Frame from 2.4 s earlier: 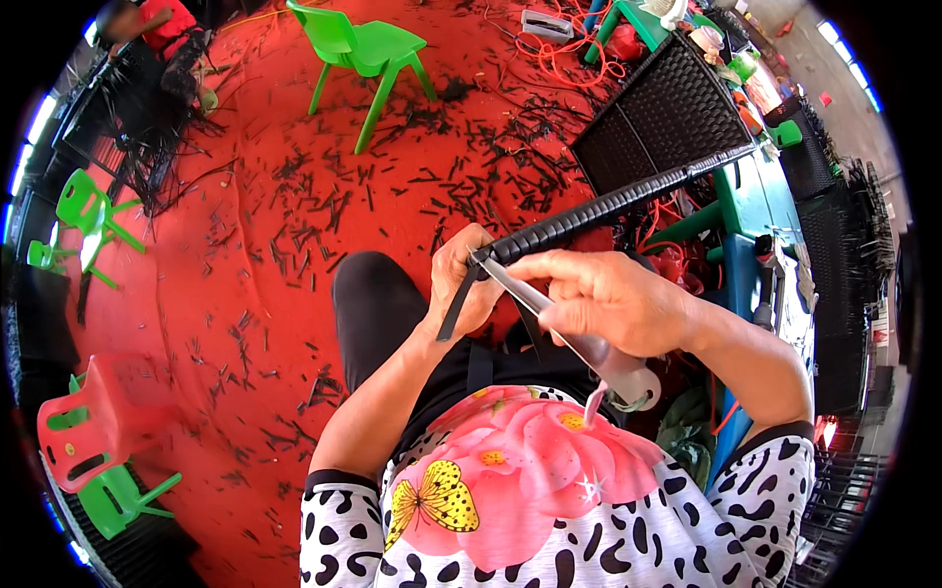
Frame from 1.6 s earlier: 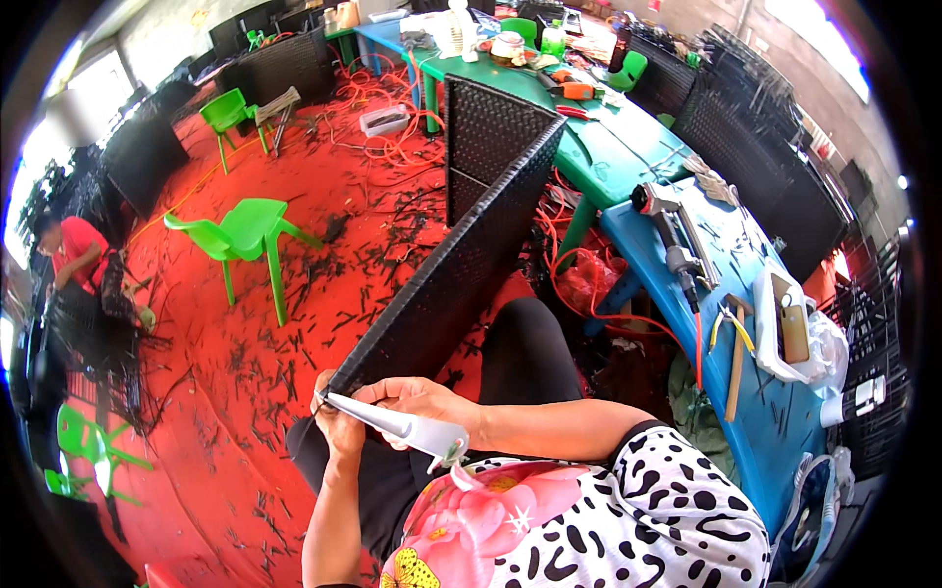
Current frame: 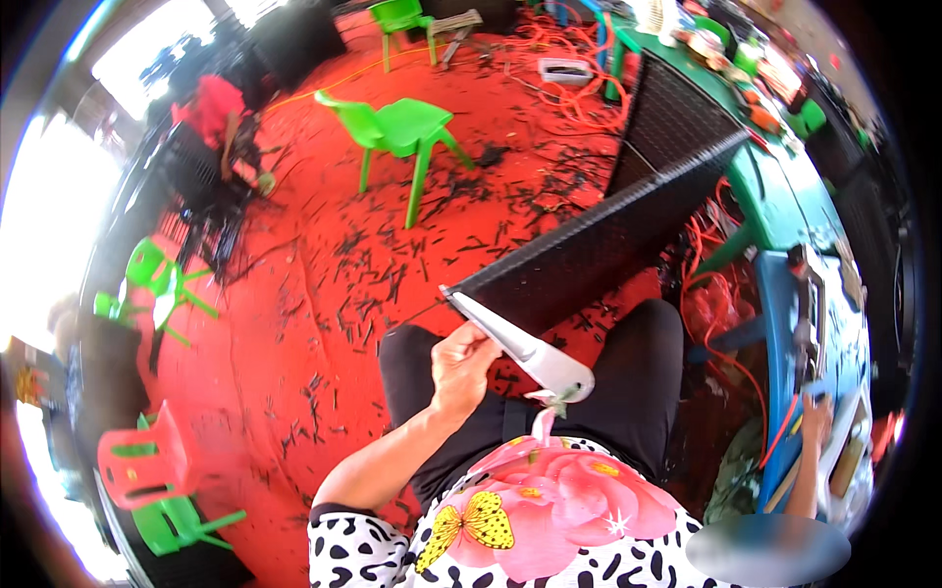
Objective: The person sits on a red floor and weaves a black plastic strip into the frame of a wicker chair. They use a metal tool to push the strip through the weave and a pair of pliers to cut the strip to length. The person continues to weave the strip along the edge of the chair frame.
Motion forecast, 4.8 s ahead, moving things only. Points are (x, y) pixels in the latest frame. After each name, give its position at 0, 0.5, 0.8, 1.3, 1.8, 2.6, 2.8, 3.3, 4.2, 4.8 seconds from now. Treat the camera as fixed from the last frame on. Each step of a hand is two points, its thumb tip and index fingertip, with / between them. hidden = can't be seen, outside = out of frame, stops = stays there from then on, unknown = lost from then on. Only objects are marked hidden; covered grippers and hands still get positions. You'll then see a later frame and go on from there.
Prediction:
black wicker chair frame: (626, 213) (611, 194) (592, 200) (578, 202) (562, 215) (584, 230) (583, 230) (576, 226) (616, 229) (623, 233)
tapered metal weaving tool: (530, 353) (557, 350) (568, 344) (575, 347) (575, 360) (591, 403) (592, 403) (589, 401) (578, 409) (536, 402)
yellow-handled pliers: (807, 416) (815, 416) (830, 426) (672, 378) (623, 414) (466, 320) (463, 320) (455, 328) (603, 380) (624, 391)
black plastic strip: (474, 326) (492, 325) (502, 324) (505, 325) (504, 343) (529, 391) (530, 391) (527, 374) (486, 381) (497, 348)
left hand: (497, 342)/(502, 336) (508, 346)/(499, 353) (512, 345)/(503, 352) (517, 349)/(514, 351) (520, 356)/(507, 356) (536, 384)/(521, 381) (535, 383)/(521, 380) (526, 383)/(516, 379) (534, 377)/(532, 373) (525, 372)/(526, 370)
right hand: (806, 397)/(828, 393) (812, 410)/(826, 400) (831, 408)/(845, 389) (700, 365)/(674, 337) (648, 404)/(639, 383) (551, 342)/(507, 302) (548, 339)/(502, 304) (542, 345)/(500, 307) (641, 407)/(619, 358) (630, 421)/(608, 402)

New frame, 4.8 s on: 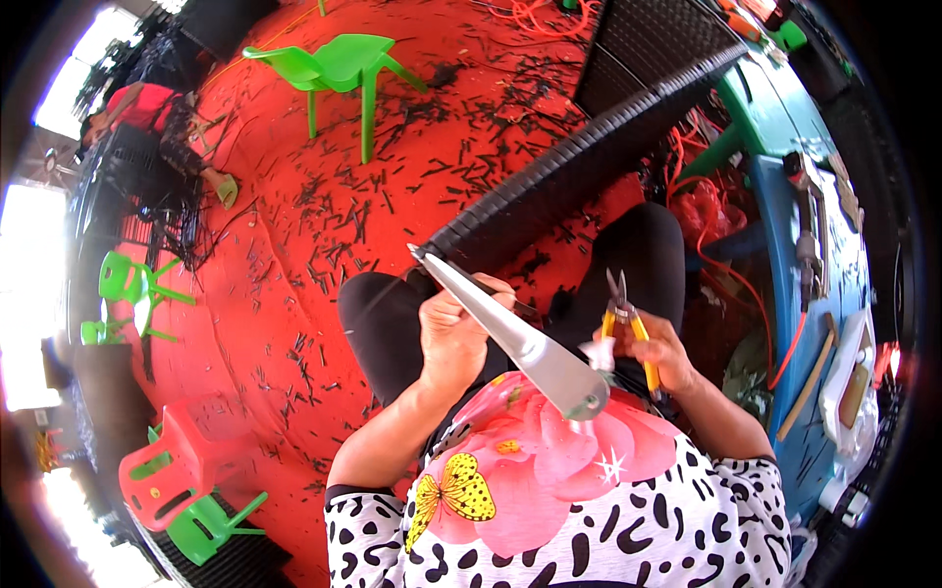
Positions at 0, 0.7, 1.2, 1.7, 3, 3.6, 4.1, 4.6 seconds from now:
black wicker chair frame: (603, 132) (601, 146) (587, 162) (582, 165) (620, 109) (601, 91) (595, 100) (643, 90)
tapered metal weaving tool: (523, 341) (477, 347) (469, 354) (468, 359) (541, 328) (548, 335) (547, 337) (529, 347)
yellow-handled pliers: (624, 320) (532, 339) (520, 336) (521, 337) (827, 351) (815, 355) stops
black plastic strip: (468, 282) (473, 280) (468, 275) (466, 280) (448, 284) (463, 299) (467, 303) (400, 285)
left hand: (505, 307)/(506, 305) (490, 292)/(496, 289) (492, 292)/(495, 288) (493, 293)/(494, 288) (514, 314)/(519, 308) (507, 328)/(520, 337) (485, 333)/(497, 345) (419, 275)/(422, 250)
right hand: (632, 351)/(605, 329) (549, 379)/(558, 306) (541, 373)/(552, 303) (545, 372)/(552, 302) (824, 308)/(841, 287) (498, 310)/(486, 280) (471, 297)/(470, 278) (471, 299)/(464, 277)

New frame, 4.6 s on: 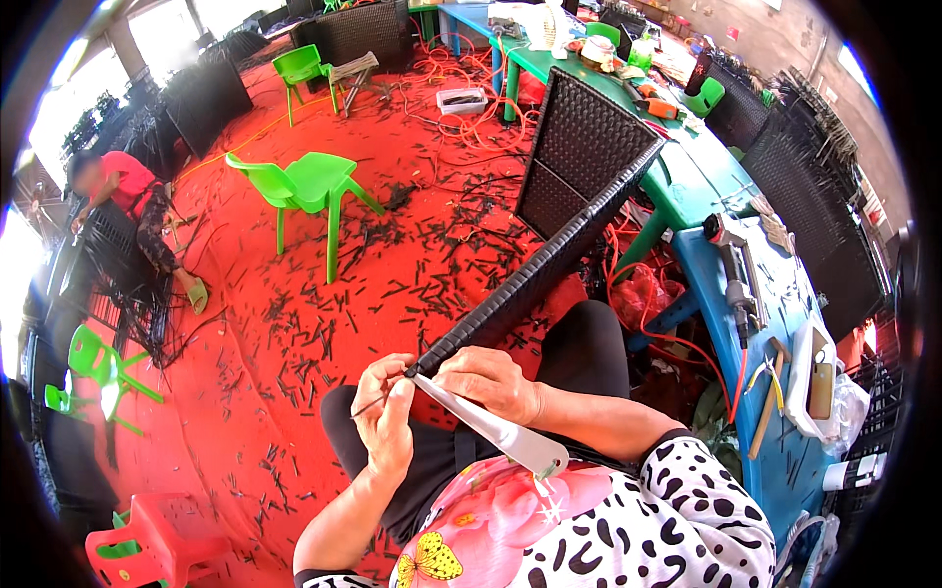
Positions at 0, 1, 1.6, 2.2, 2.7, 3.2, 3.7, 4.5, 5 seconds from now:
black wicker chair frame: (567, 220) (539, 236) (534, 237) (538, 243) (543, 241) (539, 242) (547, 241) (544, 256) (543, 254)
tapered metal weaving tool: (497, 431) (510, 432) (509, 431) (504, 436) (485, 453) (478, 443) (494, 445) (509, 452) (515, 439)
black plastic strip: (390, 391) (406, 387) (424, 385) (405, 409) (406, 407) (394, 392) (453, 399) (484, 392) (493, 401)
left hand: (405, 382)/(405, 363) (421, 384)/(421, 364) (424, 386)/(423, 367) (439, 398)/(429, 369) (434, 389)/(421, 363) (425, 379)/(410, 353) (431, 388)/(418, 361) (447, 402)/(440, 376) (445, 402)/(439, 375)
right hand: (447, 399)/(441, 382) (453, 405)/(454, 388) (467, 378)/(468, 370) (485, 446)/(467, 385) (485, 464)/(468, 426) (482, 423)/(461, 407) (472, 401)/(462, 398) (478, 441)/(461, 399) (490, 438)/(464, 399)

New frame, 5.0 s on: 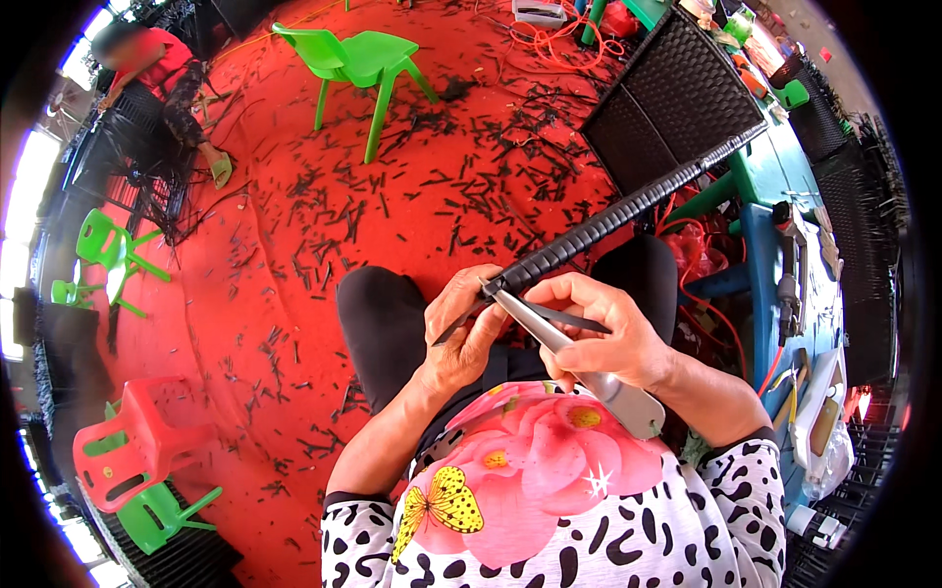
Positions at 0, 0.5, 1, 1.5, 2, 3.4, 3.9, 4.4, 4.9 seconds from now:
black wicker chair frame: (651, 166) (653, 170) (653, 167) (648, 165) (636, 177) (583, 206) (578, 205) (593, 202) (618, 210)
tapered metal weaving tool: (584, 367) (591, 375) (590, 367) (585, 364) (575, 388) (572, 398) (570, 405) (562, 398) (578, 414)
black plastic strip: (562, 316) (516, 325) (508, 312) (508, 310) (513, 315) (518, 346) (521, 346) (517, 337) (528, 349)
left hand: (502, 305)/(499, 272) (507, 311)/(501, 277) (502, 307)/(497, 272) (500, 303)/(489, 264) (514, 322)/(503, 284) (522, 331)/(511, 289) (522, 336)/(510, 292) (519, 337)/(509, 291) (557, 392)/(527, 308)
right hand: (561, 360)/(530, 306) (570, 361)/(539, 330) (536, 342)/(531, 325) (537, 335)/(537, 310) (541, 325)/(538, 320) (539, 342)/(563, 352) (529, 332)/(550, 352) (526, 335)/(546, 351) (548, 332)/(547, 372)

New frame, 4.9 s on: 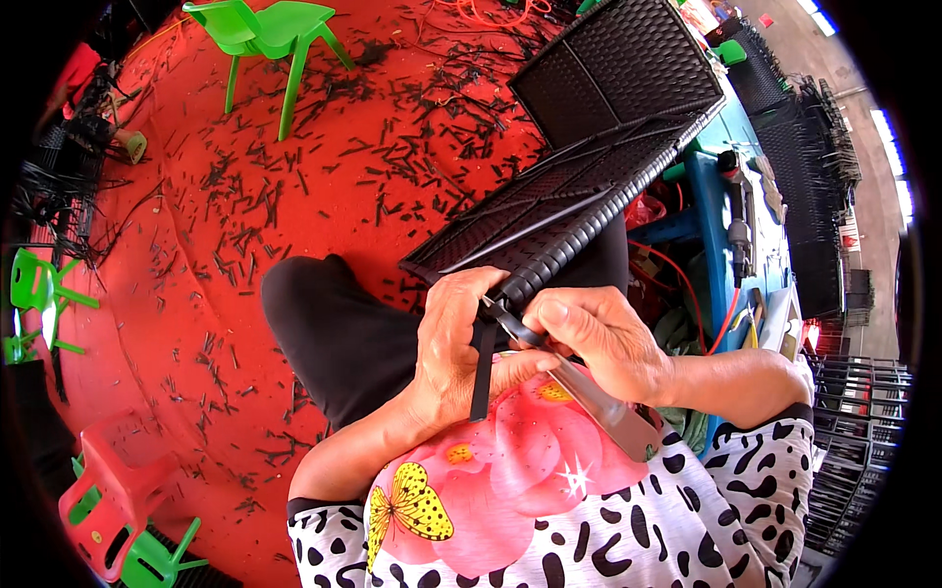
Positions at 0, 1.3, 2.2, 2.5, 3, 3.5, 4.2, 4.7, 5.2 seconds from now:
black wicker chair frame: (596, 165) (625, 153) (620, 152) (622, 151) (614, 154) (612, 158) (596, 157) stops
tapered metal weaving tool: (586, 391) (574, 394) (614, 365) (567, 300) (549, 307) (554, 297) (549, 285) stops
black plastic strip: (512, 326) (479, 310) (471, 306) (492, 316) (491, 316) (499, 318) stops
left hand: (548, 367)/(501, 279) (532, 316)/(479, 240) (517, 319)/(479, 251) (520, 322)/(481, 255) (503, 337)/(480, 253) (489, 313)/(480, 263) (494, 302)/(482, 264) (500, 305)/(483, 263) (501, 309)/(485, 265)
right hand: (541, 306)/(539, 349) (537, 365)/(519, 358) (608, 374)/(585, 359) (525, 327)/(526, 312) (508, 329)/(512, 342) (514, 324)/(545, 339) (511, 312)/(542, 330) (527, 319)/(548, 340) (527, 319)/(544, 341)

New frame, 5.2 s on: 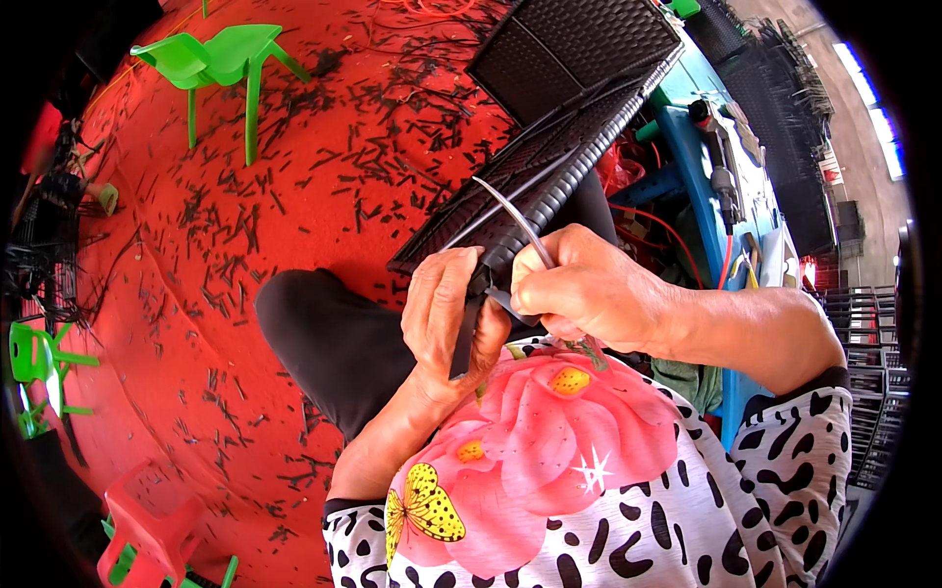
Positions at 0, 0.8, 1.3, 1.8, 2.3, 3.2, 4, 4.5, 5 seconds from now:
black wicker chair frame: (559, 118) (552, 117) (570, 122) (599, 131) (602, 143) (585, 152) (554, 140) (578, 151) (589, 142)
tapered metal weaving tool: (546, 260) (541, 267) (540, 311) (549, 271) (563, 248) (611, 252) (665, 143) (585, 332) (574, 349)
black plastic strip: (500, 298) (474, 304) (471, 310) (483, 317) (500, 313) (498, 316) (494, 341) (496, 311) (489, 306)
left hand: (495, 291)/(470, 249) (486, 305)/(474, 258) (463, 284)/(474, 265) (469, 282)/(481, 280) (462, 283)/(488, 273) (524, 325)/(509, 285) (510, 336)/(507, 302) (509, 317)/(511, 286) (508, 304)/(502, 281)
right hand: (523, 296)/(544, 317) (506, 291)/(533, 312) (516, 329)/(544, 311) (540, 282)/(532, 261) (565, 271)/(562, 282) (603, 278)/(574, 265) (591, 315)/(600, 288) (600, 350)/(577, 327) (575, 353)/(565, 344)

